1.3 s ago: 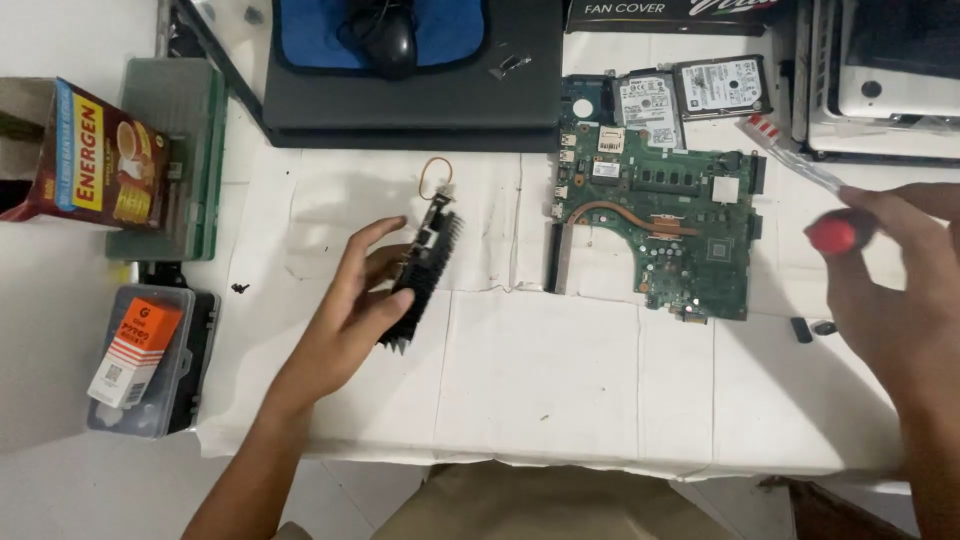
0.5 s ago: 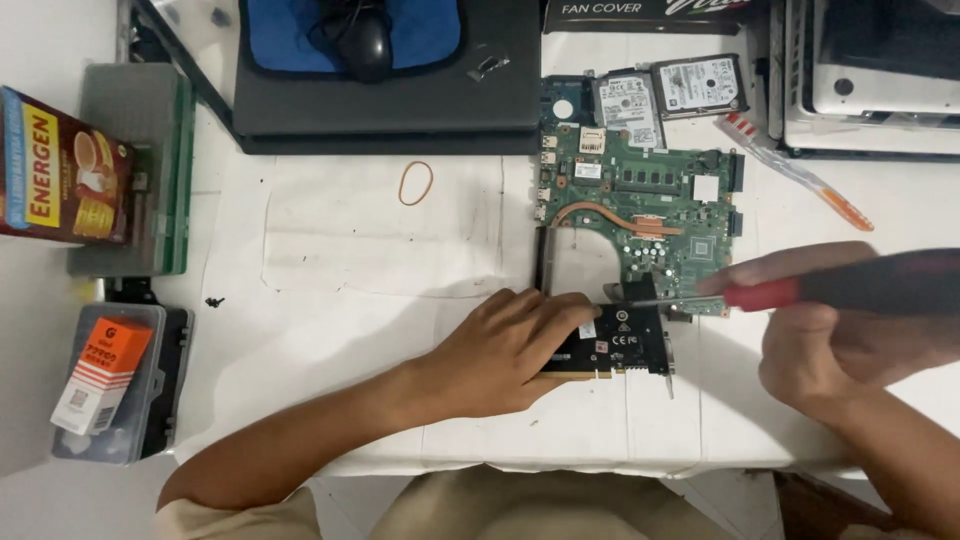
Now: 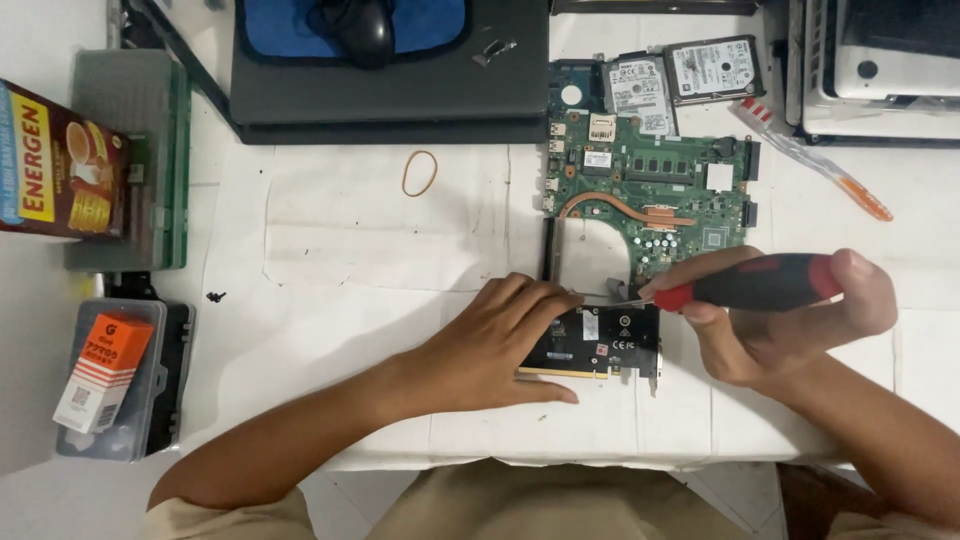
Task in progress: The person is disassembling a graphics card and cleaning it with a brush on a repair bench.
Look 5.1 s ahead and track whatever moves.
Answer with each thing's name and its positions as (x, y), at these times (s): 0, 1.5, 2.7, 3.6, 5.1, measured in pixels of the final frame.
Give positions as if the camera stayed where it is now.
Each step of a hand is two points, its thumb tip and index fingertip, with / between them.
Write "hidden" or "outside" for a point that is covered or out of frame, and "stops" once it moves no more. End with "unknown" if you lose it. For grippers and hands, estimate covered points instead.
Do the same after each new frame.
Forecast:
black graphics card with heatsink: (590, 342) (581, 333) (598, 338) (616, 344) (615, 351)
red and black screwdriver: (723, 287) (691, 291) (683, 290) (682, 263) (676, 269)
left hand: (574, 396)/(580, 301) (553, 333)/(566, 294) (578, 382)/(589, 291) (630, 317)/(632, 276) (639, 305)/(628, 295)
right hand: (706, 281)/(809, 273) (682, 303)/(642, 285) (652, 318)/(740, 242) (653, 290)/(669, 247) (649, 297)/(634, 283)

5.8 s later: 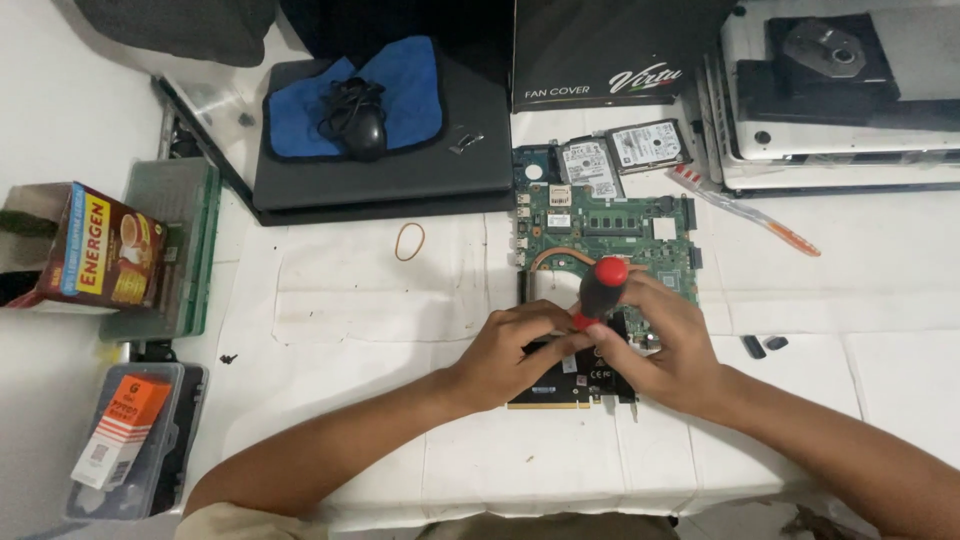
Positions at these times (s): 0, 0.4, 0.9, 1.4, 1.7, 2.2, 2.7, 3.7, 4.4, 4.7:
black graphics card with heatsink: (567, 376) (554, 372) (555, 372) (557, 371) (556, 371) (553, 372) stops
red and black screwdriver: (600, 294) (606, 294) (613, 302) (620, 292) (650, 283) (659, 272) (656, 276) (622, 327) (629, 410) (632, 395)
left hand: (592, 337)/(589, 326) (584, 339)/(583, 330) (587, 342)/(581, 326) (570, 362)/(567, 341) (571, 342)/(570, 337) (416, 175)/(423, 168) (411, 168)/(418, 149) (558, 362)/(561, 356) stops
right hand: (583, 324)/(585, 298) (587, 333)/(596, 300) (580, 342)/(592, 312) (598, 325)/(595, 299) (618, 316)/(611, 284) (626, 305)/(618, 287) (621, 305)/(611, 297) (607, 346)/(654, 300) (652, 432)/(605, 389) (597, 417)/(597, 376)

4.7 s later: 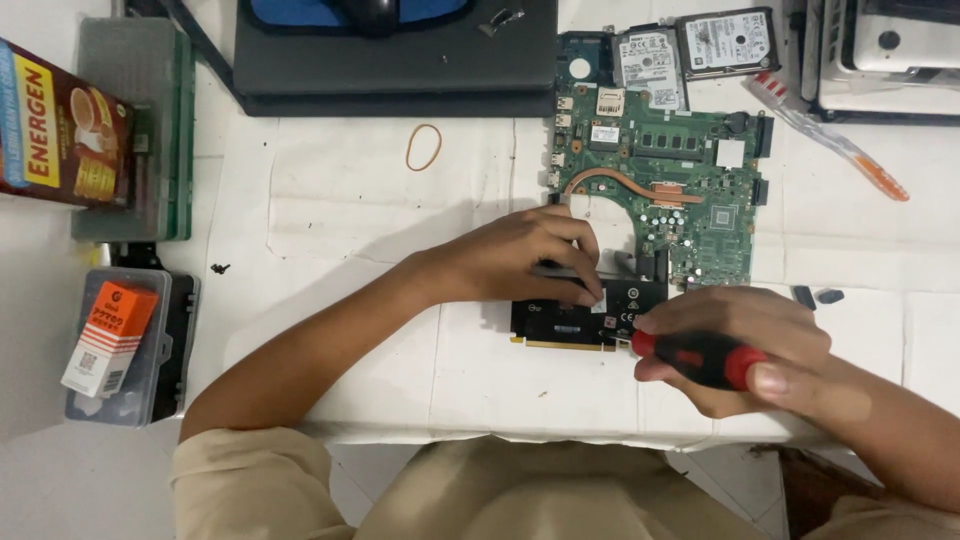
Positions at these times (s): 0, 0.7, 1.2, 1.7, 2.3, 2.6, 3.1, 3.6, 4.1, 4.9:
black graphics card with heatsink: (583, 314) (605, 322) (603, 314) (600, 317) (593, 326) (595, 315) (590, 325) (601, 314) (599, 315) (589, 307)
red and black screwdriver: (691, 357) (682, 335) (646, 312) (664, 327) (667, 344) (672, 304) (675, 273) (757, 184) (774, 179) (804, 171)
left hand: (589, 305)/(599, 305) (616, 342)/(629, 344) (623, 347)/(603, 327) (623, 355)/(613, 340) (612, 343)/(619, 339) (618, 351)/(614, 339) (629, 309)/(644, 297) (613, 333)/(609, 310) (612, 315)/(590, 311) (474, 69)/(500, 71)
right hand: (645, 378)/(651, 331) (654, 357)/(617, 320) (615, 341)/(636, 314) (618, 343)/(631, 317) (634, 343)/(609, 338) (629, 335)/(631, 318) (651, 301)/(641, 291) (675, 250)/(656, 251) (679, 243)/(662, 238) (703, 227)/(680, 226)

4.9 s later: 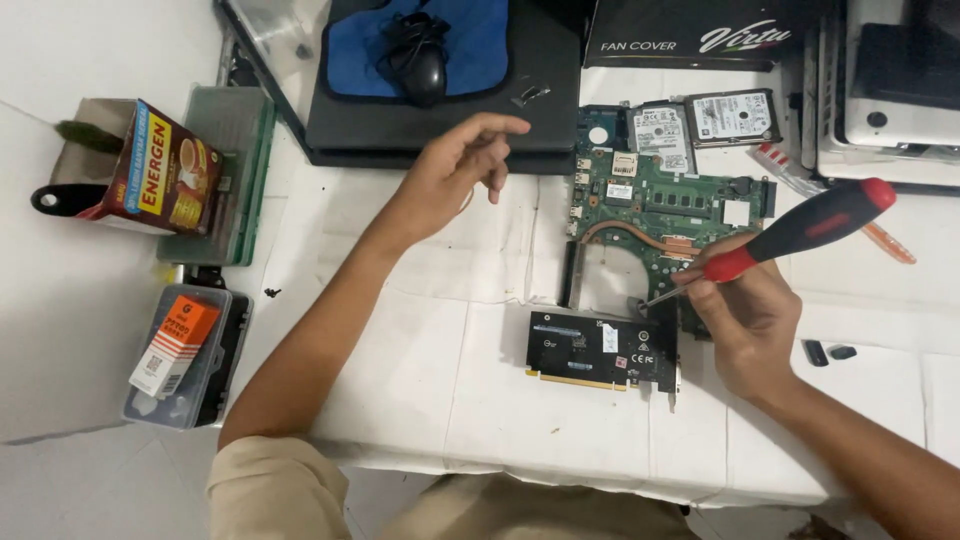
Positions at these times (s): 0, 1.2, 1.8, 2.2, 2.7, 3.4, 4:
red and black screwdriver: (786, 235) (770, 242) (766, 251) (756, 255) (742, 252) (729, 257) (736, 260)
left hand: (504, 143)/(525, 145) (502, 207)/(499, 215) (506, 119)/(512, 110) (503, 121)/(509, 101) (535, 220)/(536, 209) (538, 212)/(538, 204) (479, 106)/(478, 109)
right hand: (699, 280)/(681, 279) (688, 284)/(671, 282) (672, 286)/(659, 282) (667, 287)/(655, 289) (659, 290)/(648, 282) (653, 295)/(643, 287) (667, 293)/(650, 294)

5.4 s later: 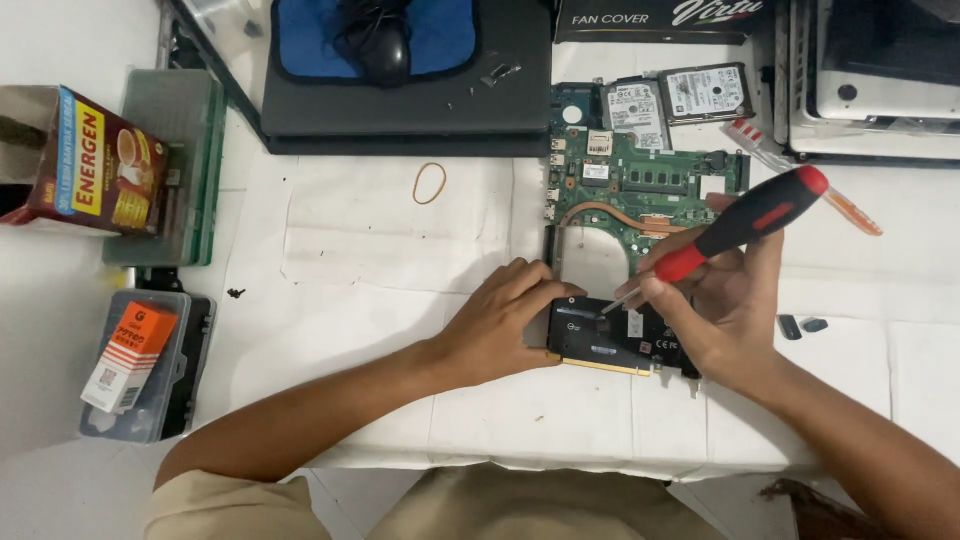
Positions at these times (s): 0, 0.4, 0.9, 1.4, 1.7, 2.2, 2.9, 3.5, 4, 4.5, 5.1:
red and black screwdriver: (729, 231) (670, 241) (644, 265) (610, 283) (608, 274) (597, 285) (593, 281) (594, 292) (593, 287) (597, 274) (588, 280)
left hand: (563, 352)/(578, 294) (567, 358)/(577, 295) (564, 354)/(572, 297) (564, 347)/(570, 309) (574, 296)/(578, 304) (548, 296)/(572, 303) (565, 303)/(578, 301) (558, 298)/(573, 295) (565, 299)/(576, 293) stops
right hand: (648, 281)/(712, 201) (609, 285)/(647, 226) (602, 286)/(616, 240) (588, 293)/(572, 272) (580, 316)/(575, 249) (563, 314)/(610, 266) (585, 293)/(592, 257) (556, 331)/(592, 260) (578, 320)/(577, 254) (608, 313)/(572, 265) (575, 309)/(575, 243)

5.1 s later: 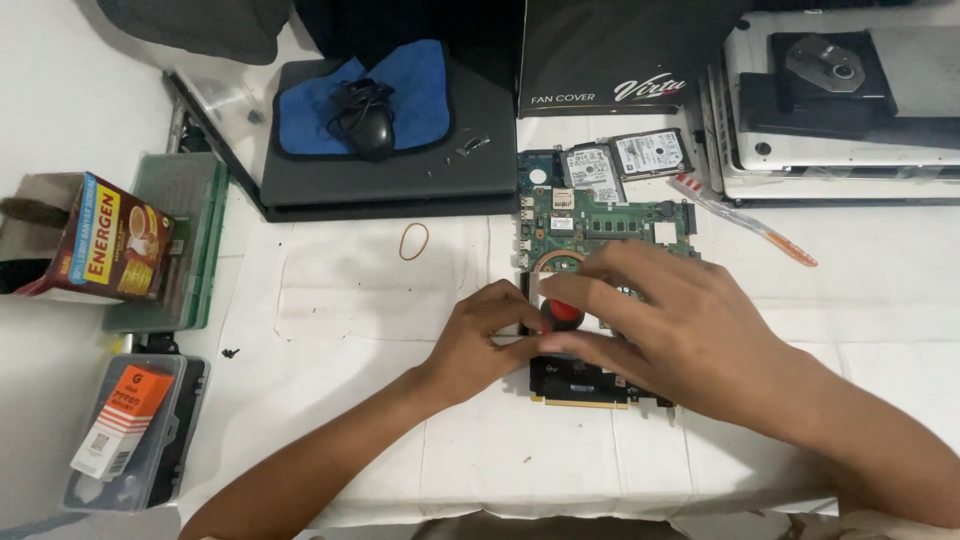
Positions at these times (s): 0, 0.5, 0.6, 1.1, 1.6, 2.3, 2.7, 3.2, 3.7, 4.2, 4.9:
black graphics card with heatsink: (590, 378) (583, 379) (591, 378) (587, 376) (585, 379) (587, 381) (583, 381) (584, 380) (583, 382) (590, 373) (607, 399)
red and black screwdriver: (561, 315) (566, 313) (570, 313) (574, 299) (567, 305) (565, 312) (579, 301) (584, 298) (582, 306) (620, 331) (720, 298)
left hand: (552, 343)/(552, 330) (550, 335)/(554, 333) (552, 336)/(549, 333) (552, 337)/(564, 324) (548, 335)/(556, 338) (553, 340)/(553, 338) (549, 360)/(546, 343) (546, 350)/(546, 344) (550, 349)/(549, 344) (541, 327)/(534, 323) (422, 170)/(427, 165)
right hand: (553, 342)/(548, 283) (560, 344)/(541, 273) (551, 347)/(549, 275) (574, 336)/(543, 303) (554, 347)/(535, 287) (551, 349)/(534, 279) (551, 332)/(543, 293) (561, 319)/(553, 289) (554, 330)/(543, 297) (588, 351)/(602, 307) (702, 298)/(728, 240)

